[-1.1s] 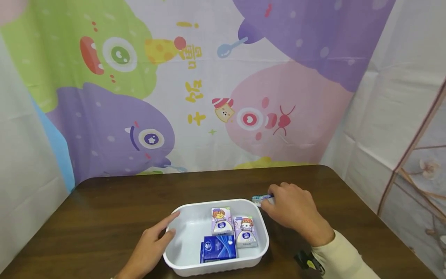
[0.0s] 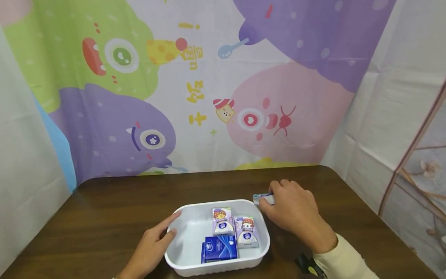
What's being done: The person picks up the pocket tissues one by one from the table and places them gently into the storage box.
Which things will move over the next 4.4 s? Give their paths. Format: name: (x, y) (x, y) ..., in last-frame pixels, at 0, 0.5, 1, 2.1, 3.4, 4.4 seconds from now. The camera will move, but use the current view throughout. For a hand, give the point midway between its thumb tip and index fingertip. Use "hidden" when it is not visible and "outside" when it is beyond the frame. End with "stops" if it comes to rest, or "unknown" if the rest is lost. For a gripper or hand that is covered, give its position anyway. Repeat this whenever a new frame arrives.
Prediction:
teal patterned pocket tissue pack: (263, 199) (258, 205) (256, 205) (244, 217) stops
right hand: (263, 196) (258, 201) (255, 205) (251, 208) (241, 211) (238, 215)

